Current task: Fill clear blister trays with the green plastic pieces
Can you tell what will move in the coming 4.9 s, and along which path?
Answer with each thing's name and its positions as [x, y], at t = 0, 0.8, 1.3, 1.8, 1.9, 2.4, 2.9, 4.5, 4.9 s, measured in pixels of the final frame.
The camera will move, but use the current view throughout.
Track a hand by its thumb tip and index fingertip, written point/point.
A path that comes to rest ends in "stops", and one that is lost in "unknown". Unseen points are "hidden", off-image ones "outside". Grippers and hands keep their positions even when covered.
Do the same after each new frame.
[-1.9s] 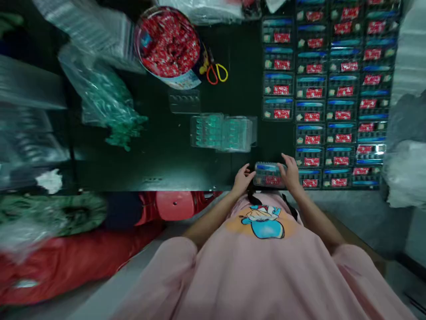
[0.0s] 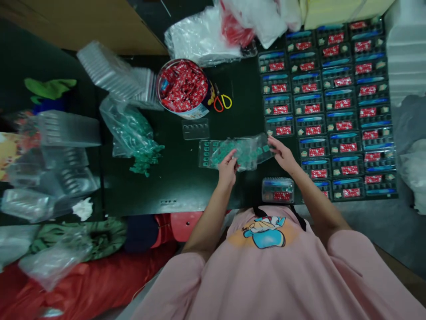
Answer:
blister tray with blue pen and red packet: [280, 126] [280, 126] [277, 124] [276, 126] [276, 126] [277, 128] [281, 153] hidden hidden
clear blister tray with green pieces: [256, 149] [276, 125] [275, 128] [274, 129] [274, 129] [275, 132] [278, 155] hidden hidden
clear blister tray with green pieces: [223, 153] [223, 153] [223, 153] [223, 153] [223, 153] [223, 153] [223, 153] [223, 153] [222, 133]
left hand: [237, 158]/[235, 151] [266, 127]/[264, 122] [267, 126]/[264, 122] unknown
right hand: [272, 153]/[265, 142] [287, 125]/[293, 116] [286, 125]/[291, 117] [288, 125]/[291, 118] [289, 125]/[292, 119] [290, 127]/[291, 120] [292, 151]/[292, 144] [232, 167]/[225, 163] [238, 140]/[229, 133]

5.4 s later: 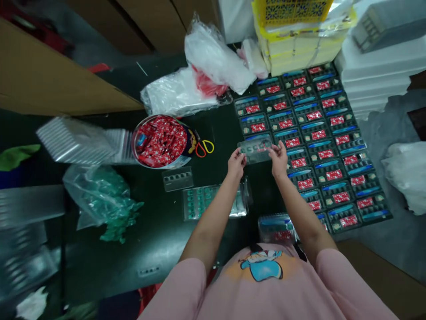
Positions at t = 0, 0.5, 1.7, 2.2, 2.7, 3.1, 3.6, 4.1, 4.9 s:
blister tray with blue pen and red packet: [254, 125] [258, 143] [281, 228] [280, 231] [285, 239] hidden hidden hidden hidden
blister tray with blue pen and red packet: [248, 107] [248, 107] [248, 107] [248, 107] [248, 107] [248, 107] [248, 107] [248, 107] [250, 127]
blister tray with blue pen and red packet: [244, 91] [244, 91] [244, 91] [244, 91] [244, 91] [244, 91] [244, 91] [244, 91] [246, 108]
clear blister tray with green pieces: [256, 148] [257, 143] [279, 219] [277, 222] [281, 228] hidden hidden hidden hidden
clear blister tray with green pieces: hidden hidden [235, 199] [235, 199] [235, 199] [234, 201] [237, 197] [236, 156] [231, 175]
left hand: [245, 153]/[240, 148] [250, 147]/[247, 140] [267, 226]/[262, 213] [266, 227]/[264, 213] [269, 234]/[257, 219] [226, 217]/[218, 211] [227, 205]/[222, 197] [226, 159]/[221, 155] [219, 188]/[212, 184]
right hand: [270, 150]/[275, 140] [270, 143]/[268, 138] [296, 219]/[295, 208] [294, 226]/[294, 212] [294, 215]/[292, 201] [246, 194]/[243, 183] [245, 180]/[243, 180] [238, 180]/[233, 176] [249, 118]/[245, 118]

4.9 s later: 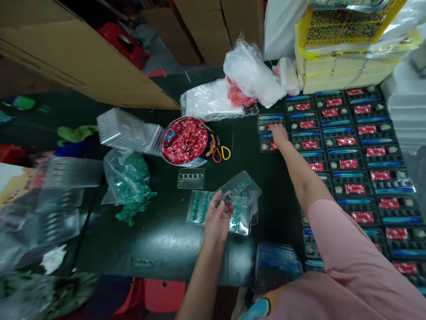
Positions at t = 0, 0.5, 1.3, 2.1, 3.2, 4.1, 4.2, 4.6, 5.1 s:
blister tray with blue pen and red packet: [270, 142] [265, 177] [266, 176] [285, 254] hidden hidden hidden hidden hidden
blister tray with blue pen and red packet: [270, 122] [263, 152] stops
clear blister tray with green pieces: [240, 189] [258, 184] [266, 175] [285, 254] hidden hidden hidden hidden hidden
clear blister tray with green pieces: [197, 207] [197, 207] [197, 207] [197, 207] [200, 207] [182, 198] [190, 191] [252, 169] [260, 154]
left hand: [224, 201]/[219, 193] [246, 181]/[245, 182] [253, 172]/[251, 169] [267, 253]/[263, 230] [198, 215]/[192, 208] [167, 208]/[169, 208] [175, 199]/[177, 199] [233, 174]/[235, 172] [252, 152]/[248, 146]
right hand: [272, 131]/[268, 131] [274, 163]/[270, 161] [280, 172]/[279, 165] [309, 257]/[306, 235] [295, 233]/[293, 220] [249, 206]/[244, 200] [238, 204]/[236, 191] [249, 183]/[246, 171] [270, 161]/[275, 147]

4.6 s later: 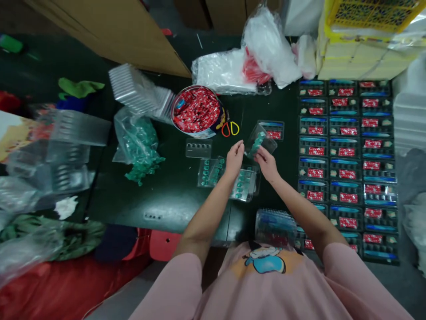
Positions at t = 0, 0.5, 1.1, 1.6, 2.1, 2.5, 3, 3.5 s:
stack of closed blister packs: [276, 228] [276, 228] [276, 228] [276, 228] [278, 229] [277, 225] [274, 226] [266, 231]
blister tray with blue pen and red packet: [271, 131] [271, 131] [268, 131] [274, 157] [279, 227] [278, 227] [275, 230] [265, 235]
clear blister tray with green pieces: [260, 143] [267, 132] [269, 130] [274, 156] [280, 225] [278, 226] [276, 229] [266, 234]
left hand: [242, 145]/[244, 145] [260, 129]/[256, 123] [259, 131]/[258, 127] [261, 156]/[256, 147] [264, 233]/[261, 213] [264, 229]/[251, 215] [275, 233]/[280, 232] [264, 237]/[265, 229]
right hand: [256, 155]/[253, 145] [276, 140]/[281, 128] [281, 133]/[281, 127] [289, 162]/[290, 152] [296, 237]/[295, 218] [286, 203]/[282, 198] [265, 207]/[273, 211] [264, 209]/[271, 212]

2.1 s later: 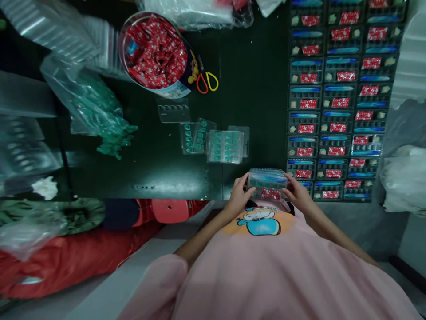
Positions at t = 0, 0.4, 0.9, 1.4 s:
stack of closed blister packs: [268, 186] [266, 183] [264, 185] [257, 190]
blister tray with blue pen and red packet: [268, 183] [267, 184] [265, 187] [256, 192]
clear blister tray with green pieces: [268, 181] [267, 182] [265, 186] [256, 191]
left hand: [254, 189]/[250, 173] [253, 187]/[241, 177] [264, 189]/[269, 188] [254, 194]/[256, 187]
right hand: [283, 190]/[282, 175] [274, 162]/[270, 158] [254, 168]/[263, 172] [253, 170]/[261, 173]

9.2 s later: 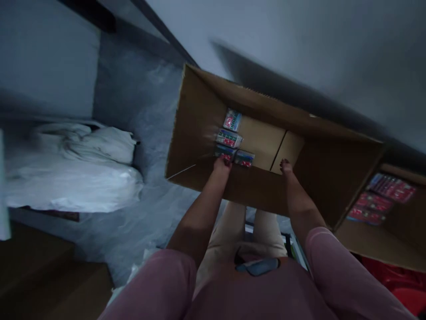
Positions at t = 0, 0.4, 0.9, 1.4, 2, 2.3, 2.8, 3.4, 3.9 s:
left hand: [223, 154]/[225, 153] [263, 224]/[263, 219] [305, 294]/[309, 292] outside outside outside outside outside outside
right hand: [283, 155]/[280, 157] [317, 235]/[315, 221] outside outside outside outside outside outside outside

